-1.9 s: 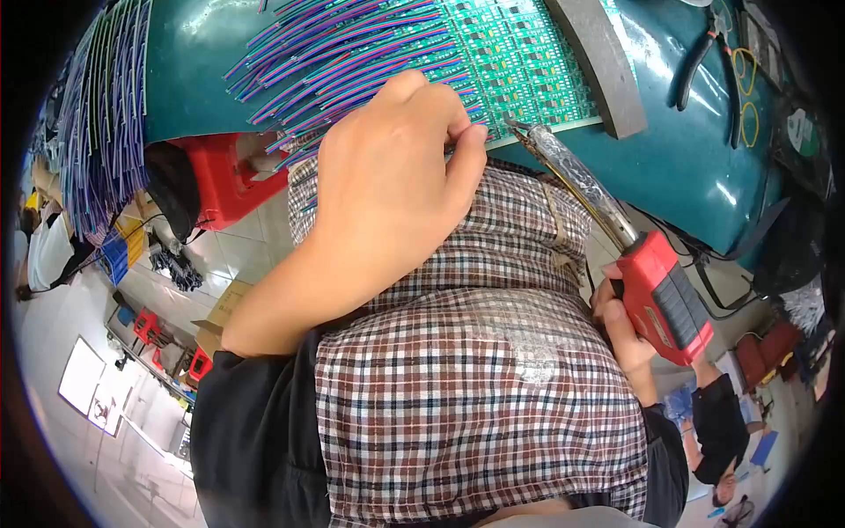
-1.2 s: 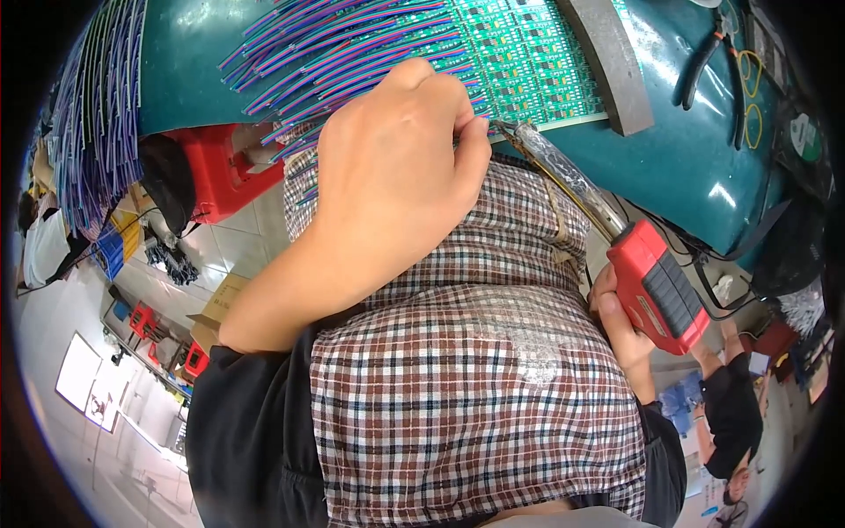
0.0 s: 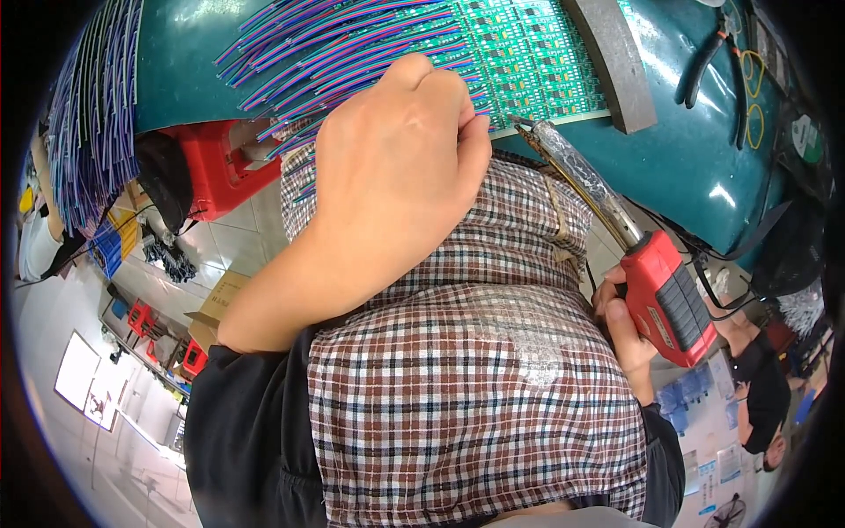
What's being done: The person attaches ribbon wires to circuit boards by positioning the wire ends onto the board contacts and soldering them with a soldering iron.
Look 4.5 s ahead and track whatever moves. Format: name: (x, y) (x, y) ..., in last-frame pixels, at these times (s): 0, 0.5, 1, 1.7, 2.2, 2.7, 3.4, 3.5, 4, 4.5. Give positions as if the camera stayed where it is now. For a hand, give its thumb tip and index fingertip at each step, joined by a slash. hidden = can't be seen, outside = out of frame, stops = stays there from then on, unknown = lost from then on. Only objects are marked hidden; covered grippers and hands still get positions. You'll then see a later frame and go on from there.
red soldering gun: (654, 273) (647, 271) (653, 274) (658, 278) (705, 268) (772, 219) (786, 175) (778, 168) (745, 142) (735, 143)
multicolored ribbon wire: (396, 154) (397, 155) (396, 156) (397, 156) (390, 165) (419, 159) stops
left hand: (473, 119)/(444, 128) (478, 121)/(450, 126) (479, 121)/(451, 127) (480, 124)/(452, 130) (474, 125)/(448, 132) (261, 183)/(274, 183) (339, 219)/(352, 216) (339, 217)/(352, 214) (339, 200)/(342, 201) (337, 196)/(336, 183)
right hand: (598, 302)/(607, 271) (597, 302)/(603, 294) (599, 302)/(605, 290) (597, 303)/(607, 296) (645, 287)/(649, 275) (708, 229)/(705, 213) (728, 189)/(733, 173) (721, 185)/(729, 169) (697, 165)/(701, 164) (689, 170)/(701, 163)

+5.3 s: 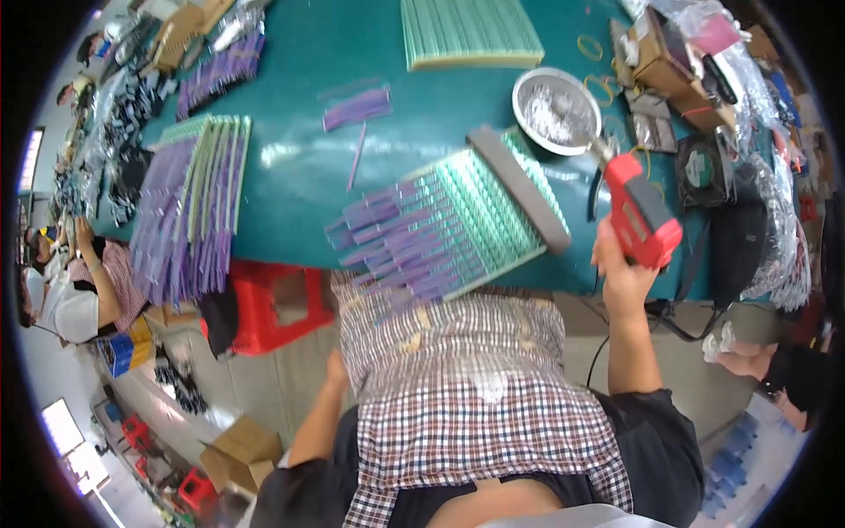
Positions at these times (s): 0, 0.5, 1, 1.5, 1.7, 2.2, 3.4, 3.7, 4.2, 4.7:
red soldering gun: (631, 189) (524, 154) (561, 153) (553, 171) (597, 198) (601, 232) (563, 238) (559, 239) (575, 245) (570, 243)
green circuit board panel: (462, 219) (462, 219) (458, 225) (438, 234) stops
gray metal weight bar: (522, 186) (502, 163) (533, 176) (519, 186) stops
multicolored ribbon wire: (358, 156) (358, 156) (358, 156) (358, 156) (355, 157) (350, 161) (379, 190) stops
left hand: (353, 353)/(354, 347) (463, 281)/(450, 251) (464, 302)/(482, 238) (411, 208)/(400, 172) (367, 145)/(349, 140) (379, 147)/(367, 151) (415, 182)/(402, 190) stops
right hand: (600, 224)/(605, 215) (525, 205)/(543, 164) (529, 197)/(562, 161) (529, 213)/(560, 179) (544, 245)/(569, 212) (535, 296)/(550, 254) (528, 289)/(534, 270) (527, 288)/(535, 274) (533, 308)/(534, 284) (535, 299)/(543, 282)

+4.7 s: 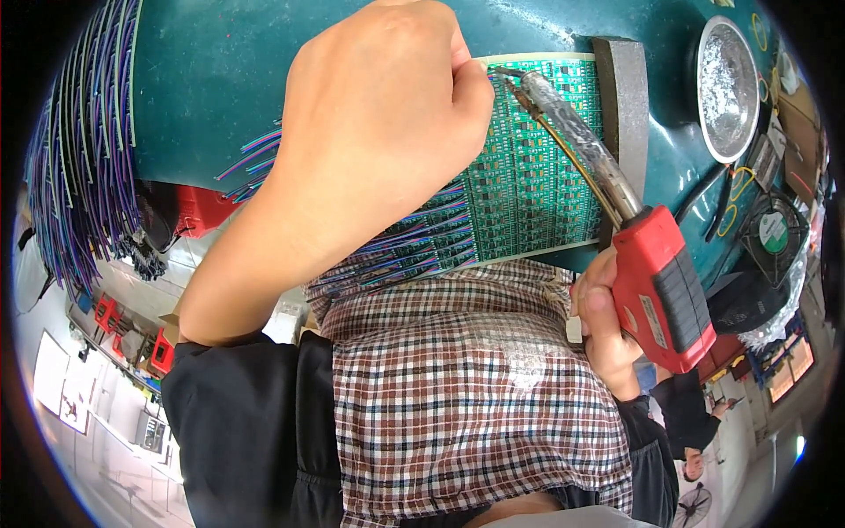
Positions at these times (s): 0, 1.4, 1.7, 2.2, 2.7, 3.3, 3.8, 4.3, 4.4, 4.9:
red soldering gun: (652, 255) (648, 259) (664, 268) (679, 274) (672, 270) (671, 271) (649, 267) (639, 257) (639, 258) (643, 263)
multicolored ribbon wire: hidden hidden hidden hidden outside outside (399, 94) stops
multicolored ribbon wire: hidden hidden hidden hidden outside outside (387, 1) stops
left hand: (469, 66)/(439, 75) (477, 70)/(446, 75) (476, 71)/(445, 77) (461, 24)/(437, 20) outside outside (466, 82)/(431, 89) (464, 80)/(432, 93) stops
right hand: (583, 297)/(598, 276) (582, 296)/(599, 282) (589, 300)/(605, 280) (604, 301)/(618, 269) (602, 297)/(615, 267) (604, 298)/(618, 269) (578, 301)/(597, 266) (579, 290)/(592, 273) (579, 290)/(592, 275) (579, 292)/(592, 292)

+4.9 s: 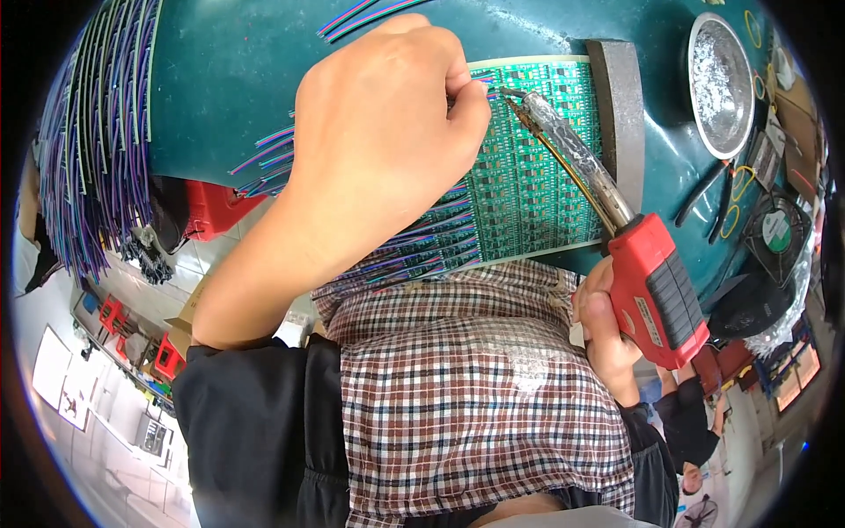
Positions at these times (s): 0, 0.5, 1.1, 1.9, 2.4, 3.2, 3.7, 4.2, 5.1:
red soldering gun: (646, 261) (652, 267) (665, 267) (734, 294) (648, 266) (646, 270) (643, 269) (655, 274) (663, 279)
multicolored ribbon wire: (387, 11) (387, 11) (387, 11) (387, 11) (387, 11) (387, 11) (387, 11) (387, 11) (414, 14)
left hand: (472, 86)/(442, 95) (475, 90)/(446, 93) (476, 90)/(446, 92) (471, 92)/(439, 93) (471, 90)/(436, 97) (470, 92)/(436, 95) (471, 92)/(439, 97) (472, 92)/(438, 96) (425, 9)/outside
right hand: (582, 292)/(596, 292) (585, 300)/(600, 284) (594, 295)/(608, 282) (669, 308)/(692, 254) (583, 299)/(598, 285) (581, 305)/(596, 289) (580, 302)/(596, 291) (586, 306)/(600, 283) (593, 306)/(609, 280)

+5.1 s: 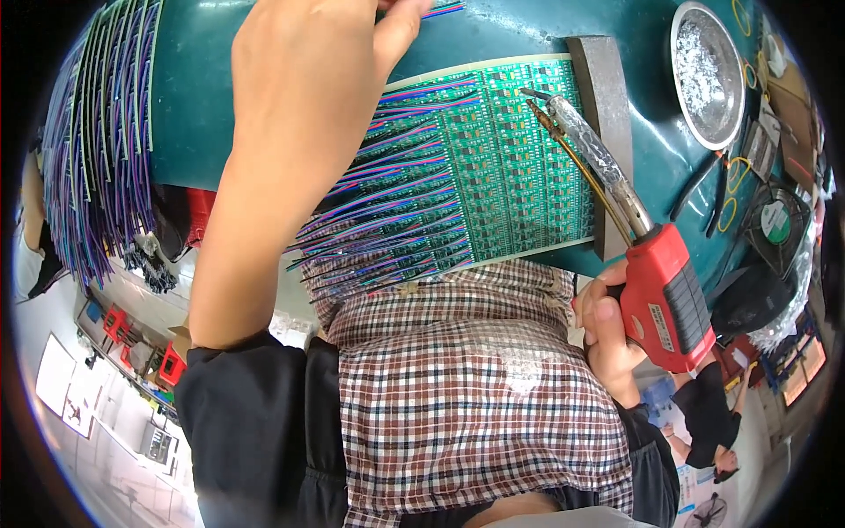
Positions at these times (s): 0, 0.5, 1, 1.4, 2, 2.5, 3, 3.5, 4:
red soldering gun: (659, 269) (664, 268) (660, 268) (637, 260) (632, 253) (648, 261) (655, 262) (659, 264) (661, 268)
multicolored ribbon wire: (393, 20) (373, 18) (411, 127) (420, 92) (427, 76) (425, 78) (427, 79) (418, 103) (410, 125)
left hand: (402, 14)/(377, 1) outside (460, 120)/(435, 115) (440, 106)/(413, 91) (449, 101)/(419, 95) (447, 102)/(416, 99) (457, 102)/(421, 91) (464, 93)/(433, 94) (449, 116)/(426, 115)
right hand: (588, 300)/(603, 273) (593, 297)/(607, 269) (587, 300)/(602, 270) (572, 302)/(589, 275) (571, 294)/(585, 281) (581, 295)/(596, 285) (586, 293)/(601, 281) (591, 294)/(603, 285) (591, 299)/(604, 283)

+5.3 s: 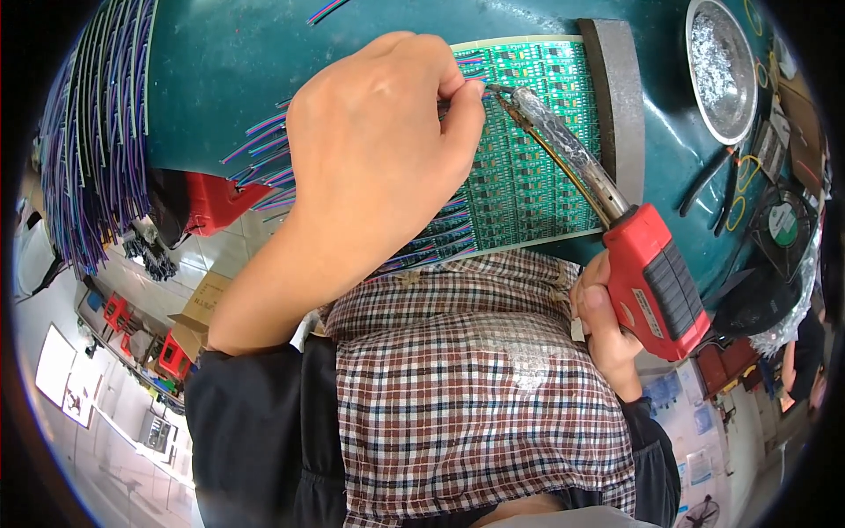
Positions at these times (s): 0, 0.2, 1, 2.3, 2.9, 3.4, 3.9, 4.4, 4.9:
red soldering gun: (642, 252) (657, 257) (648, 257) (653, 266) (646, 260) (665, 269) (661, 270) (667, 276) (650, 272)
multicolored ribbon wire: (333, 5) (333, 5) (333, 5) (333, 5) (333, 5) (333, 5) outside (361, 6) (404, 118)
left hand: (467, 85)/(432, 97) (468, 86)/(434, 94) (464, 86)/(434, 96) (467, 87)/(439, 93) (470, 90)/(439, 92) (466, 89)/(439, 93) outside outside (466, 98)/(437, 105)
right hand: (578, 289)/(591, 276) (587, 290)/(601, 276) (583, 291)/(599, 280) (587, 294)/(599, 276) (582, 293)/(598, 284) (594, 296)/(609, 288) (593, 293)/(606, 289) (598, 302)/(609, 294) (583, 301)/(596, 276)

